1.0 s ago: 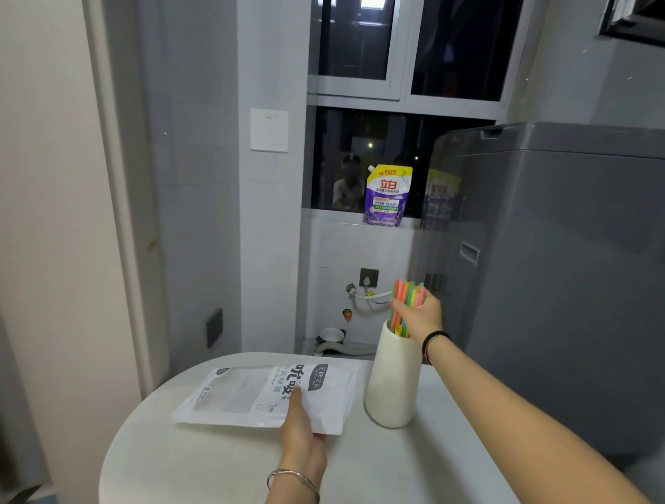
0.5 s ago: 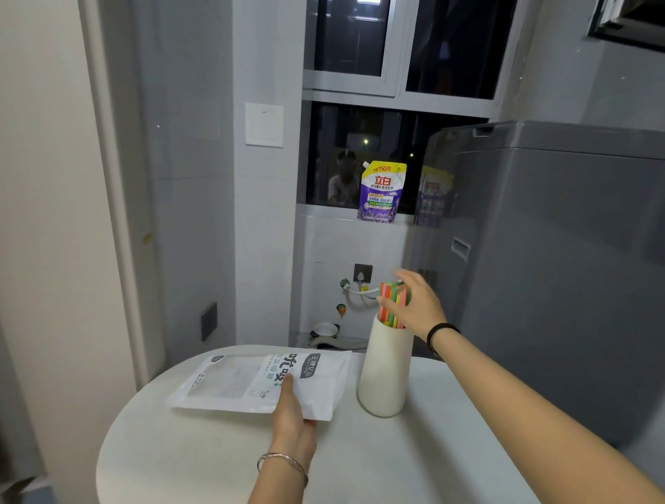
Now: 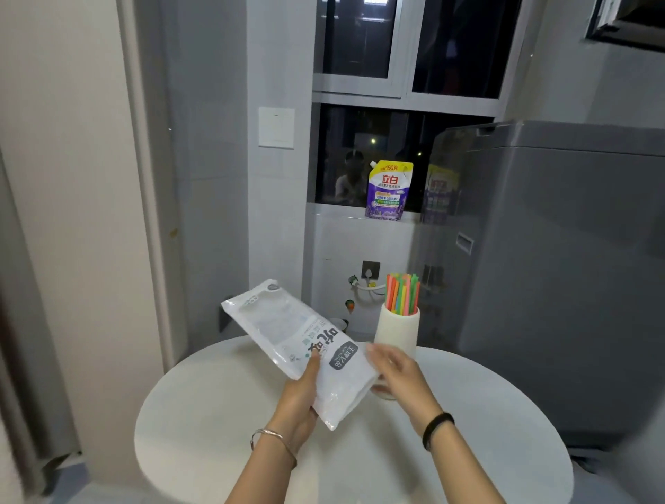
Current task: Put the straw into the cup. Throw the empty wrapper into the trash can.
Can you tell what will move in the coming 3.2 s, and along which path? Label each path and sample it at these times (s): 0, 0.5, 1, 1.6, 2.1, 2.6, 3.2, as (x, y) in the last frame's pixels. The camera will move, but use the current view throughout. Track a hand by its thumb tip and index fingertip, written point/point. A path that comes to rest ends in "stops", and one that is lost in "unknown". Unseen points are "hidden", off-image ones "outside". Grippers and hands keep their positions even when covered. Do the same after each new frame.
white plastic straw wrapper: (299, 345) (291, 354) (325, 392) (317, 394) (274, 396) (38, 477) outside
left hand: (319, 349)/(331, 349) (299, 364)/(304, 362) (299, 375)/(278, 336) (289, 380)/(289, 374) (261, 426)/(255, 395) (36, 499)/(28, 482) outside
right hand: (366, 349)/(362, 349) (353, 383)/(348, 379) (339, 390)/(351, 341) (346, 378)/(350, 373) (304, 358)/(306, 348) (135, 472)/(154, 425) (133, 496)/(133, 462)

